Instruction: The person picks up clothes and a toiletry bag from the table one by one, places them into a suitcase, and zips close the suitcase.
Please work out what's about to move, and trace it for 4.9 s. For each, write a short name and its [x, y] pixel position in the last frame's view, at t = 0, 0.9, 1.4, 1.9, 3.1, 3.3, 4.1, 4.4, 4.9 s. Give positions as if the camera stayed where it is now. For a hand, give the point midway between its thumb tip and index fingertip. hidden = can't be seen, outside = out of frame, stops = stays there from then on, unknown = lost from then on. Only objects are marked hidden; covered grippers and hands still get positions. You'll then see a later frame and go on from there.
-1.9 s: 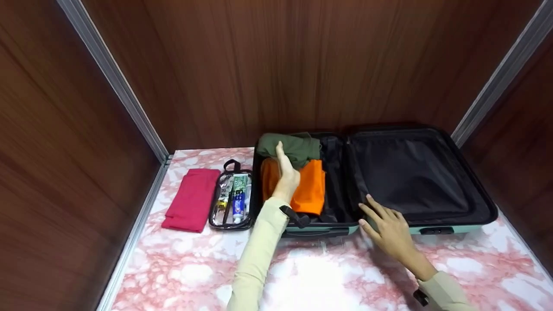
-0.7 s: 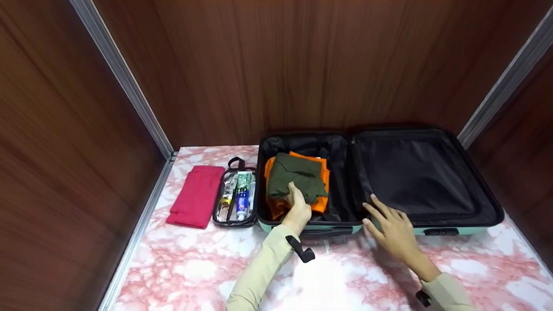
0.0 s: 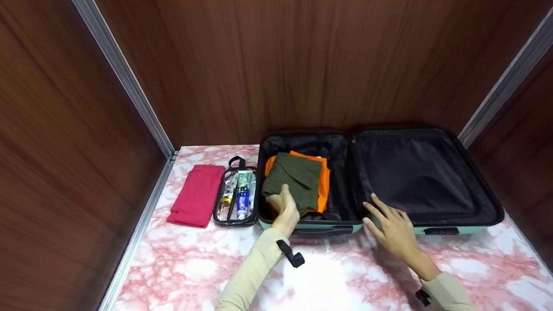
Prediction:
left hand: [281, 187] [289, 191] [306, 195] [307, 196] [292, 192] [289, 189] [257, 181] [241, 183] [209, 192]

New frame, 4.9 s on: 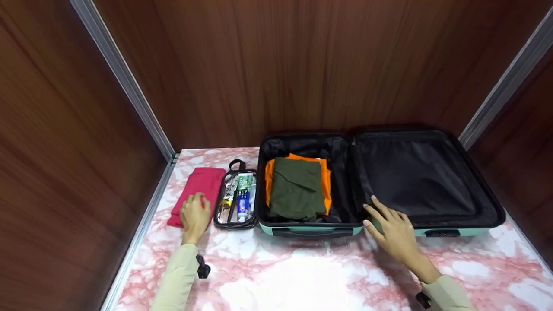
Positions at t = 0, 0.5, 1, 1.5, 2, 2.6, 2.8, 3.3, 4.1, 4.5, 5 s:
pink folded garment: [198, 194] [198, 194] [198, 198] [199, 198] [199, 199] [197, 199] [197, 200] [197, 200] [198, 199] [194, 193] [197, 177]
left hand: [209, 194] [186, 207] [185, 210] [190, 212] [192, 209] [188, 204] [187, 204] [188, 204] [190, 199] [188, 193] [191, 179]

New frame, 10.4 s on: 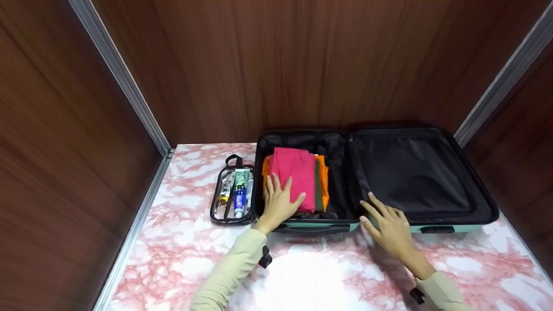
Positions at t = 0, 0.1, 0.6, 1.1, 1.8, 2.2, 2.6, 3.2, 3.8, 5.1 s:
left hand: [301, 181] [302, 183] [304, 185] [303, 183] [288, 178] [274, 176] [262, 176] [254, 183] [229, 186] [226, 203]

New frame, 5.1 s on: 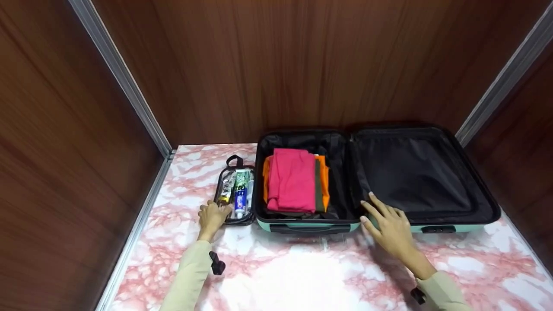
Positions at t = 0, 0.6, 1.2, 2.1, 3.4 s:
clear toiletry bag with black trim: [235, 194] [235, 194] [233, 194] [230, 190] [226, 163]
left hand: [226, 204] [230, 207] [228, 201] [221, 192] [217, 167]

